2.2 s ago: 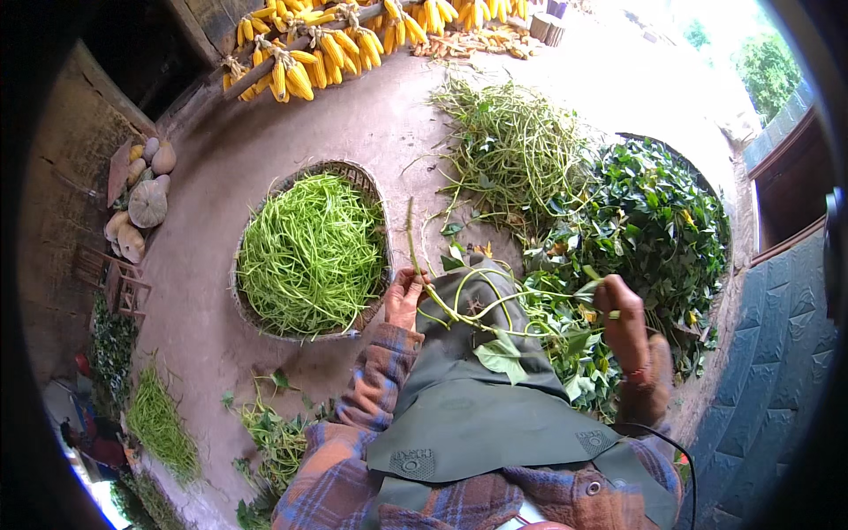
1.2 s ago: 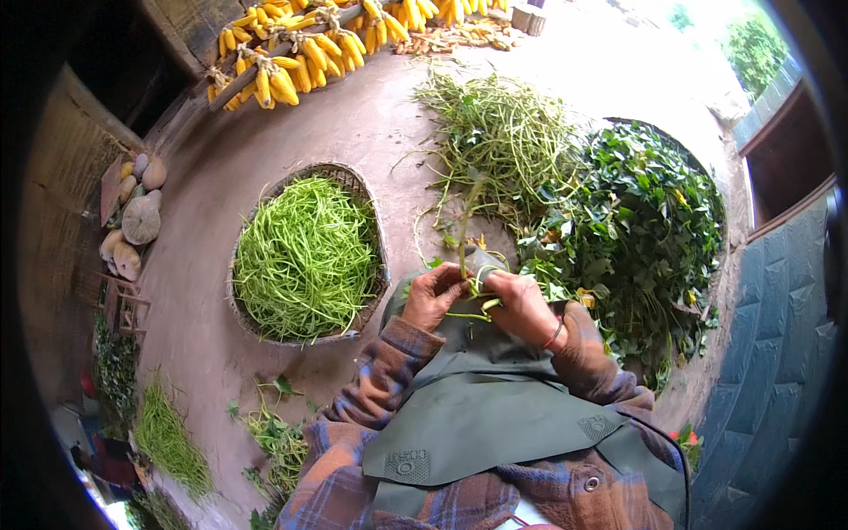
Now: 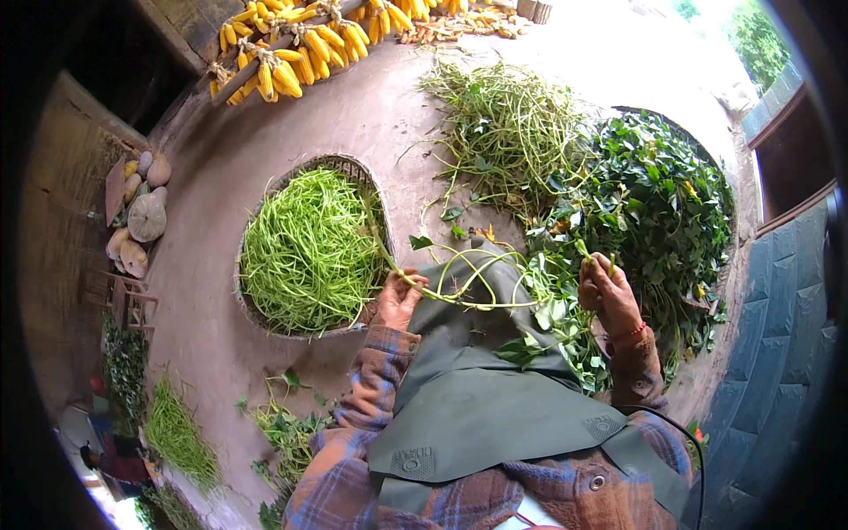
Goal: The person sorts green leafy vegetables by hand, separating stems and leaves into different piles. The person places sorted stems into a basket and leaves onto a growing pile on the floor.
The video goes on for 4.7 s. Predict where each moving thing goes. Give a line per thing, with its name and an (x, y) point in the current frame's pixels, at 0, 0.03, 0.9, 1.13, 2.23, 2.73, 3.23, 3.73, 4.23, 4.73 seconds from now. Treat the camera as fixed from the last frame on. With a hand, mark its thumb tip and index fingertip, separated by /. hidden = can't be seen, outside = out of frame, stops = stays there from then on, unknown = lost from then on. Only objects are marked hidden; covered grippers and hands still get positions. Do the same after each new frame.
long sweet potato vine: (435, 295) (437, 296) (450, 285) (452, 285) (467, 289) (439, 239) (429, 245) (443, 257) (435, 306) (449, 300)
bunch of leafy green stalks: (583, 285) (582, 287) (522, 318) (560, 270) (507, 312) (498, 344) (491, 309) (527, 265) (491, 295) (485, 328)
left hand: (415, 282)/(412, 272) (422, 286)/(419, 275) (463, 285)/(466, 279) (443, 285)/(448, 281) (483, 284)/(477, 278) (438, 234)/(445, 234) (424, 234)/(434, 230) (432, 263)/(445, 265) (426, 314)/(433, 317) (464, 292)/(453, 285)
right hand: (590, 264)/(589, 274) (587, 268)/(588, 276) (491, 315)/(491, 318) (556, 263)/(559, 280) (491, 316)/(491, 308) (470, 343)/(471, 338) (466, 314)/(468, 306) (501, 260)/(503, 247) (461, 308)/(459, 295) (454, 343)/(454, 337)

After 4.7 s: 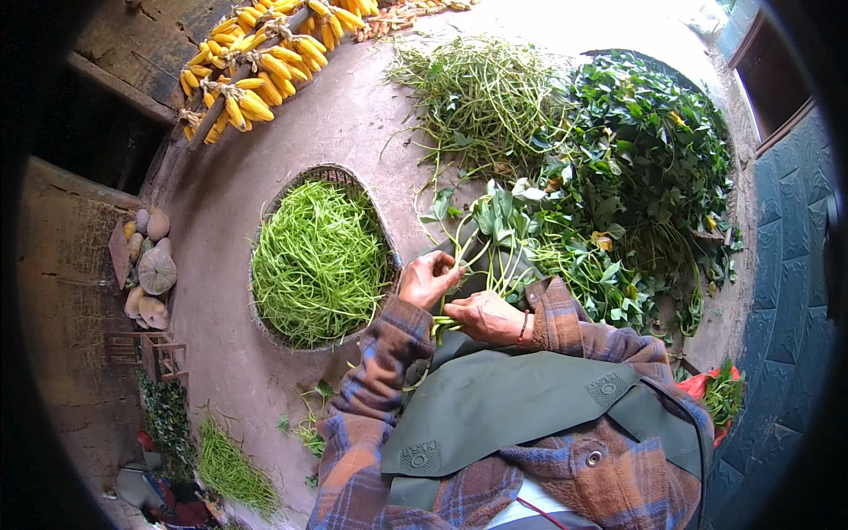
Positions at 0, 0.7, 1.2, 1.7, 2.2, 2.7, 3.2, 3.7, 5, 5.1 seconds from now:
long sweet potato vine: (448, 281) (411, 258) (411, 259) (416, 242) (341, 245) (324, 238) (467, 332) (489, 315) (456, 304) (458, 299)
bunch of leafy green stalks: (488, 302) (498, 253) (483, 269) (490, 287) (503, 282) (536, 242) (525, 264) (554, 268) (531, 272) (527, 272)
left hand: (461, 270)/(450, 265) (412, 235)/(418, 236) (412, 232)/(417, 235) (417, 229)/(416, 231) (334, 225)/(338, 224) (331, 237)/(336, 239) (484, 325)/(486, 323) (502, 310)/(509, 309) (466, 308)/(468, 294) (474, 296)/(470, 285)
right hand: (460, 323)/(458, 317) (480, 249)/(472, 231) (472, 272)/(467, 265) (461, 303)/(461, 298) (485, 307)/(486, 295) (529, 238)/(534, 233) (511, 273)/(495, 264) (525, 293)/(528, 290) (509, 277)/(497, 264) (503, 277)/(494, 265)

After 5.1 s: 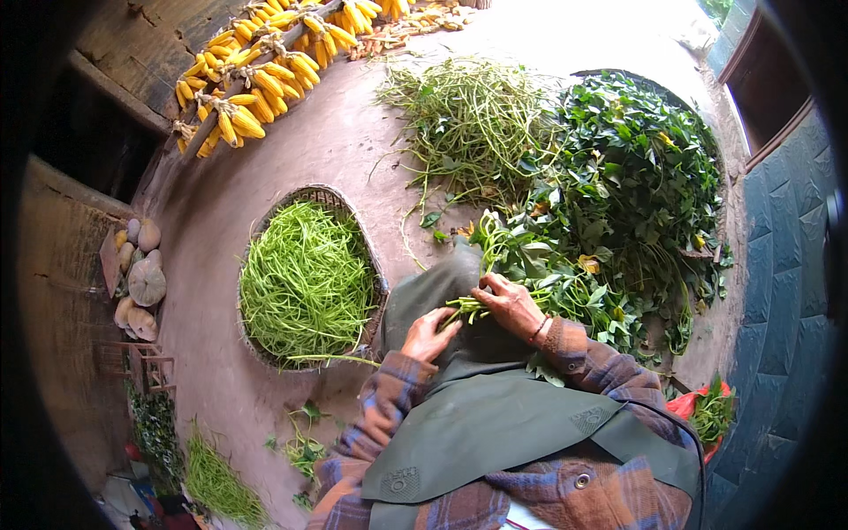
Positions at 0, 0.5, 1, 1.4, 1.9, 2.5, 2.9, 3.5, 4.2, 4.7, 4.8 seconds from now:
long sweet potato vine: (443, 326) (456, 309) (440, 313) (449, 331) (447, 306) (421, 294) (430, 291) (435, 308) (449, 298) (433, 295) (433, 296)
bunch of leafy green stalks: (510, 299) (515, 315) (514, 300) (502, 284) (500, 300) (522, 294) (481, 291) (487, 290) (508, 307) (503, 286) (502, 288)
left hand: (458, 323)/(455, 311) (465, 307)/(469, 299) (444, 316)/(445, 312) (454, 335)/(453, 325) (445, 304)/(450, 305) (422, 292)/(426, 283) (433, 302)/(430, 285) (446, 311)/(450, 302) (442, 296)/(448, 287) (423, 288)/(434, 294) (424, 290)/(434, 292)
right hand: (487, 305)/(478, 293) (496, 320)/(495, 315) (493, 313)/(496, 303) (478, 296)/(468, 284) (486, 311)/(482, 306) (506, 309)/(507, 296) (461, 299)/(450, 285) (474, 304)/(467, 298) (487, 330)/(487, 314) (484, 302)/(476, 289) (481, 303)/(473, 290)

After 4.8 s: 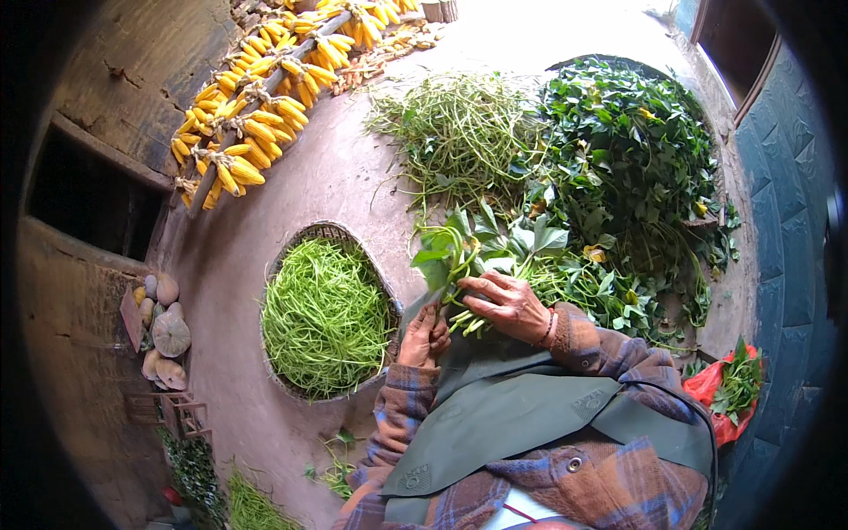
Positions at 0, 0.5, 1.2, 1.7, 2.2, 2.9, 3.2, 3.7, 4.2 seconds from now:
bunch of leafy green stalks: (501, 291) (495, 306) (531, 273) (487, 271) (489, 278) (474, 299) (483, 288) (473, 294) (482, 299)
left hand: (431, 306)/(440, 306) (444, 306)/(445, 301) (435, 319)/(444, 312) (436, 311)/(428, 299) (436, 311)/(426, 306) (443, 319)/(434, 298) (439, 299)/(440, 295) (445, 315)/(452, 302) (450, 316)/(443, 297)
right hand: (483, 310)/(473, 298) (476, 323)/(467, 309) (525, 280)/(522, 275) (473, 287)/(463, 274) (479, 294)/(473, 281) (467, 316)/(461, 306) (484, 303)/(477, 286) (469, 309)/(461, 297) (463, 317)/(463, 311)

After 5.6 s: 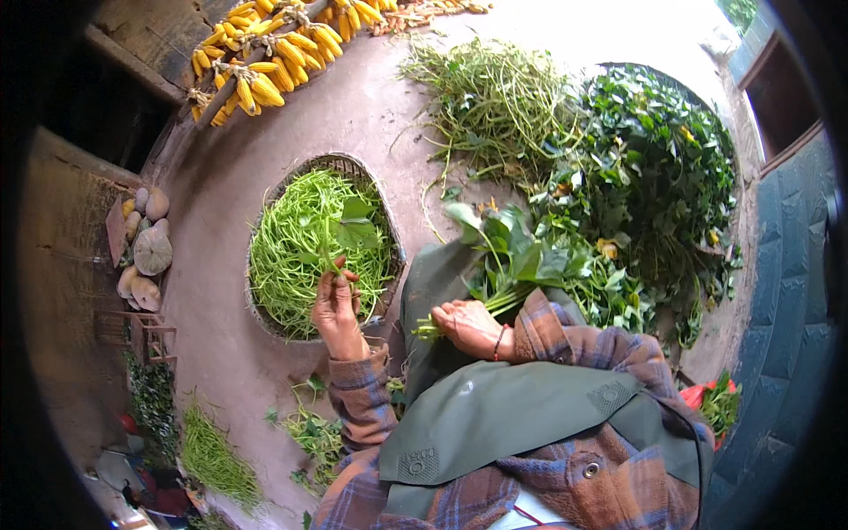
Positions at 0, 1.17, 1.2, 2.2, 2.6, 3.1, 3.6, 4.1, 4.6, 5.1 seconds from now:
long sweet potato vine: (337, 276) (422, 289) (423, 290) (422, 286) (428, 290) (446, 296) (388, 298) (350, 318) (315, 337) (224, 345)
small leafy shoot tip: hidden (433, 242) (434, 242) (444, 237) (456, 245) (469, 255) (631, 208) (729, 405) hidden hidden
left hand: (343, 278)/(340, 261) (418, 300)/(430, 282) (419, 300)/(431, 282) (425, 294)/(431, 277) (428, 298)/(436, 280) (450, 299)/(454, 281) (383, 296)/(389, 282) (330, 267)/(330, 257) (303, 276)/(298, 267) (112, 242)/(115, 240)
right hand: (445, 325)/(444, 319) (488, 265)/(471, 253) (484, 272)/(464, 260) (521, 190)/(524, 188) (467, 279)/(461, 267) (481, 274)/(483, 268) (623, 217)/(626, 213) (734, 405)/(733, 405) (703, 414)/(708, 419) (661, 302)/(660, 304)

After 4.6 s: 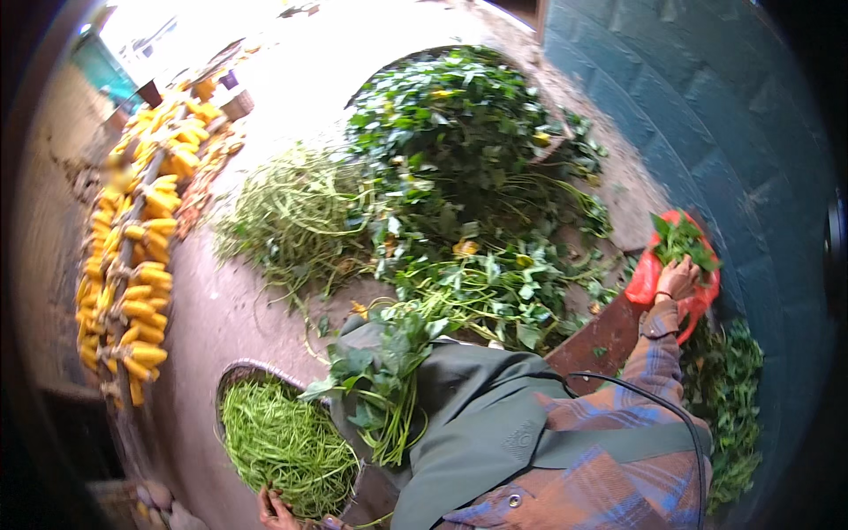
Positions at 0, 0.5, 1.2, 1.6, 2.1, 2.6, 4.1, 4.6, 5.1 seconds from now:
long sweet potato vine: (318, 521) outside hidden hidden hidden hidden hidden hidden hidden
bunch of leafy green stalks: (391, 387) (391, 387) (391, 387) (391, 387) (402, 400) (389, 408) (366, 423) stops
right hand: (675, 260)/(684, 256) (543, 239)/(545, 241) (526, 280)/(528, 278) (469, 296)/(471, 292) (429, 422)/(404, 416) (396, 421)/(380, 421) (352, 416)/(324, 394) (355, 405)/(347, 406) (356, 398)/(353, 397)

